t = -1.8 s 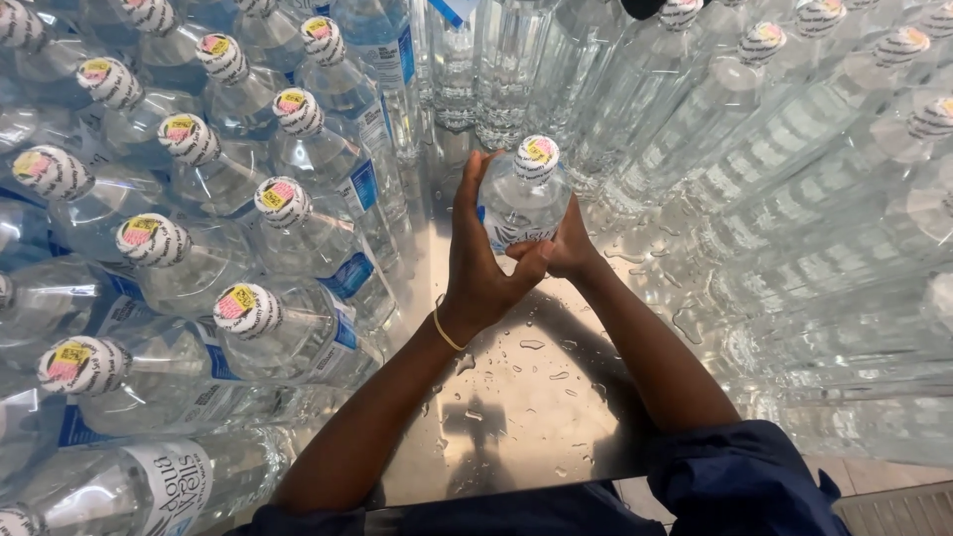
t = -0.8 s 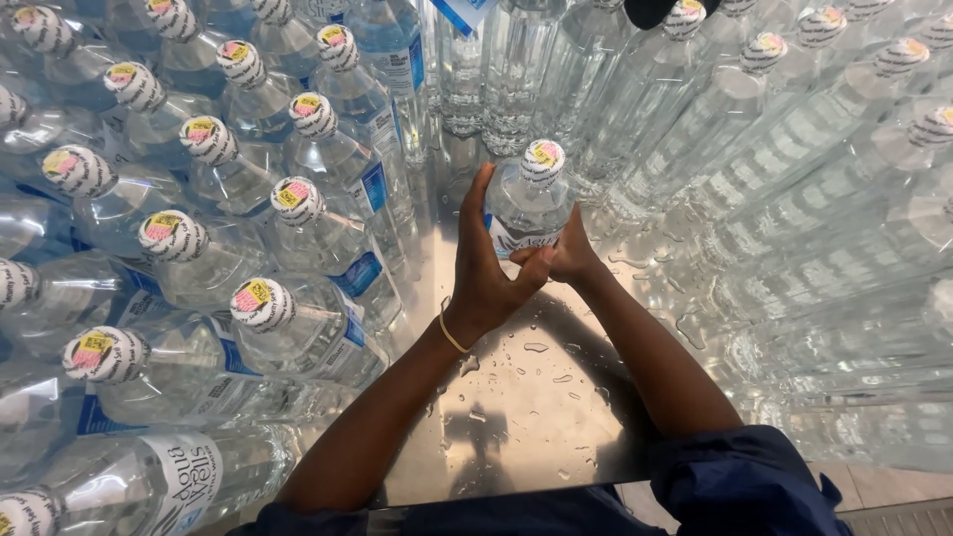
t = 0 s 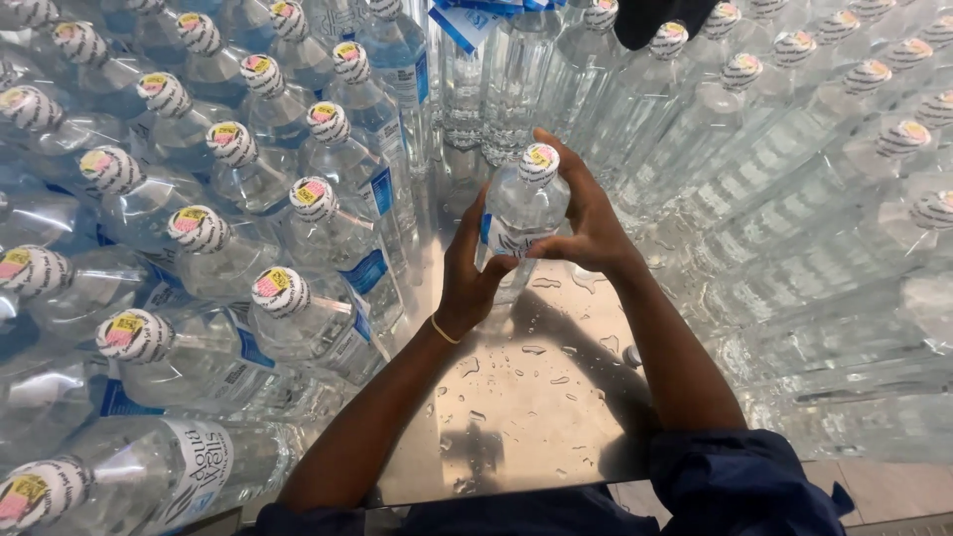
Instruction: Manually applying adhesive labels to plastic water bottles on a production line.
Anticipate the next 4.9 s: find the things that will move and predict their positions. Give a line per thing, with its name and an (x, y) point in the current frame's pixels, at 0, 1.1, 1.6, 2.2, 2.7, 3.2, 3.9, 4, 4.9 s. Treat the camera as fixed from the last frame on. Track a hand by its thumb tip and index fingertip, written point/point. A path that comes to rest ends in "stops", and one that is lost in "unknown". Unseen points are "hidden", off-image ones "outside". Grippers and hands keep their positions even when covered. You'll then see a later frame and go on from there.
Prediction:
clear water bottle with blue and white label: (520, 220) (516, 236) (504, 243) (431, 127) stops
clear water bottle with patterned cap: (688, 146) (688, 146) (688, 146) (688, 146) (688, 146) (638, 204) (474, 295) stops
left hand: (511, 257)/(486, 184) (451, 204)/(481, 195) outside outside (699, 526)/(664, 516) (668, 525)/(665, 481) (678, 528)/(672, 498) (673, 502)/(655, 501) (675, 526)/(643, 495)
right hand: (527, 262)/(538, 140) (522, 257)/(523, 165) (507, 289)/(516, 243) (420, 193)/(451, 159) (652, 156)/(741, 141) (600, 214)/(674, 182) outside outside outside

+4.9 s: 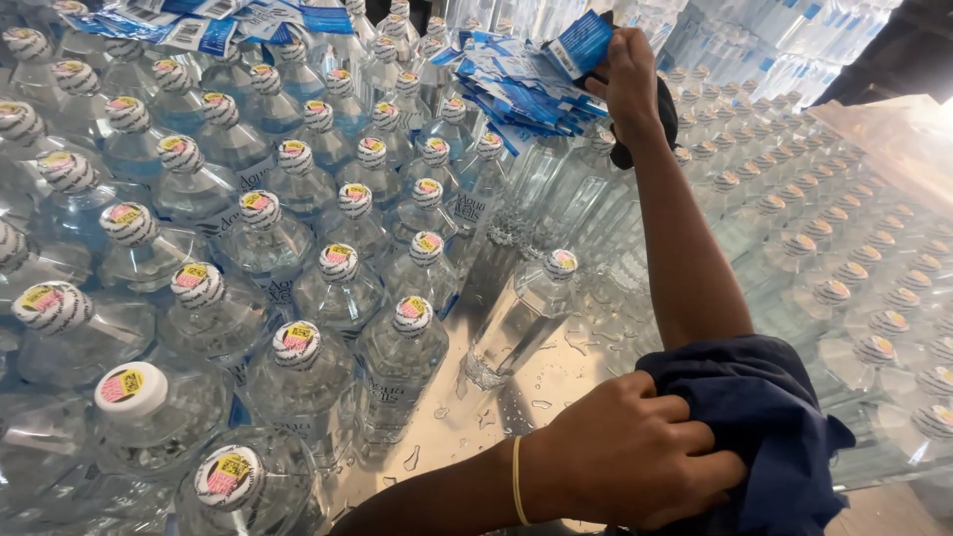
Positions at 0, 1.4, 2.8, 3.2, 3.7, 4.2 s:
blue and white sleeve label: (581, 46) (584, 255) (570, 254) (569, 249) (590, 278) (557, 230)
left hand: (731, 484)/(699, 468) (576, 256)/(545, 246) (547, 233)/(539, 269) (549, 212)/(541, 237) (612, 321)/(581, 326) (555, 257)/(532, 275)
right hand: (620, 37)/(609, 48) (620, 260)/(603, 243) (597, 264)/(574, 297) (575, 270)/(581, 284) (602, 241)/(585, 258) (614, 212)/(593, 233)

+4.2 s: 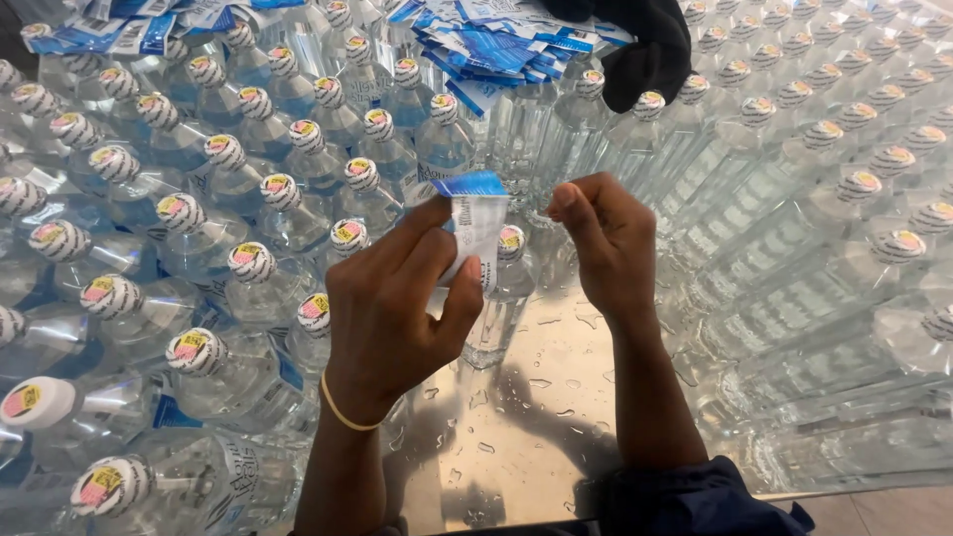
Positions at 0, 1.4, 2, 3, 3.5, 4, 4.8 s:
blue and white sleeve label: (474, 226) (503, 248) (501, 273) (510, 273) (509, 269) (507, 272) (540, 235)
left hand: (470, 259)/(445, 282) (498, 257)/(523, 241) (465, 267)/(475, 250) (511, 314)/(451, 181) (502, 311)/(456, 180) (510, 310)/(450, 178) (536, 276)/(483, 174)
right hand: (564, 191)/(553, 214) (535, 251)/(533, 234) (537, 276)/(544, 262) (526, 304)/(522, 189) (524, 306)/(515, 195) (521, 309)/(512, 196) (543, 279)/(557, 173)

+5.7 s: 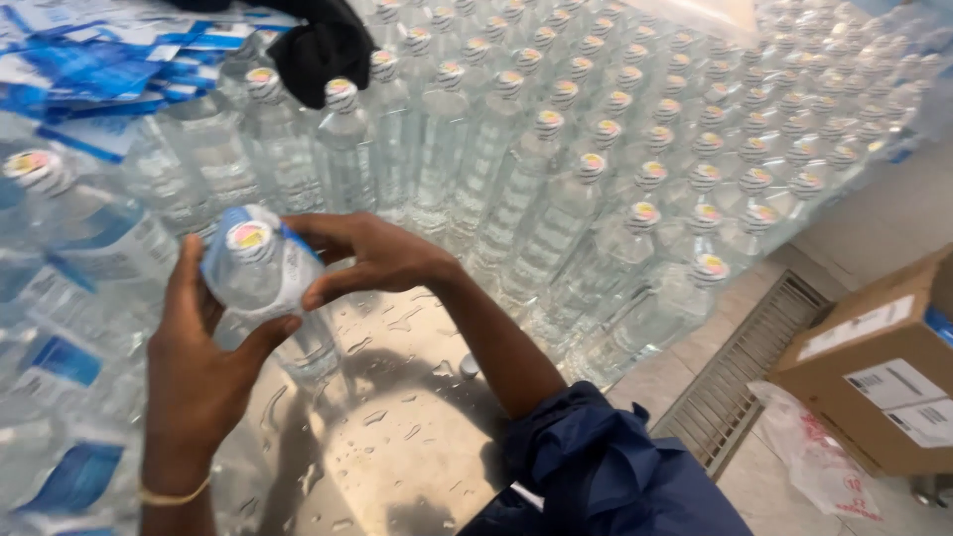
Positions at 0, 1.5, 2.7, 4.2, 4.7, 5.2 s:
blue and white sleeve label: (268, 275) (249, 289) (259, 299) (262, 317) stops
left hand: (297, 321)/(191, 240) (299, 305)/(185, 243) (304, 315)/(202, 255) (304, 319)/(212, 262) (303, 319)/(214, 254) (301, 317)/(223, 252)
right hand: (310, 303)/(270, 224) (317, 304)/(277, 238) (312, 309)/(282, 258) (315, 323)/(280, 259) (319, 318)/(291, 270) (316, 314)/(306, 271)

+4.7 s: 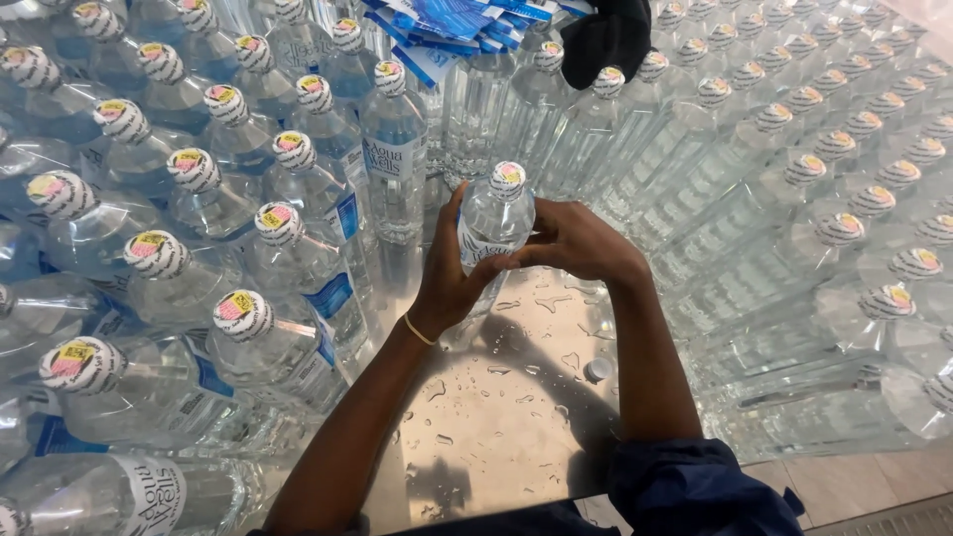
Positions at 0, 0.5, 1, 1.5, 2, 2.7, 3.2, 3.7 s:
clear water bottle with patterned cap: (490, 241) (489, 241) (489, 240) (489, 239) (489, 242) (485, 262) (455, 269) (380, 231)
blue and white sleeve label: (487, 246) (489, 242) (486, 246) (486, 245) (487, 248) (485, 259) (454, 258) (379, 215)
left hand: (509, 260)/(463, 182) (512, 257)/(468, 183) (500, 262)/(468, 187) (499, 261)/(461, 195) (503, 263)/(463, 190) (467, 317)/(427, 260) (419, 489)/(435, 463) (428, 492)/(447, 473)
right hand: (513, 266)/(504, 218) (511, 262)/(512, 225) (512, 266)/(511, 226) (515, 263)/(514, 223) (516, 266)/(513, 233) (493, 300)/(506, 264) (438, 305)/(465, 253) (418, 342)/(435, 275)

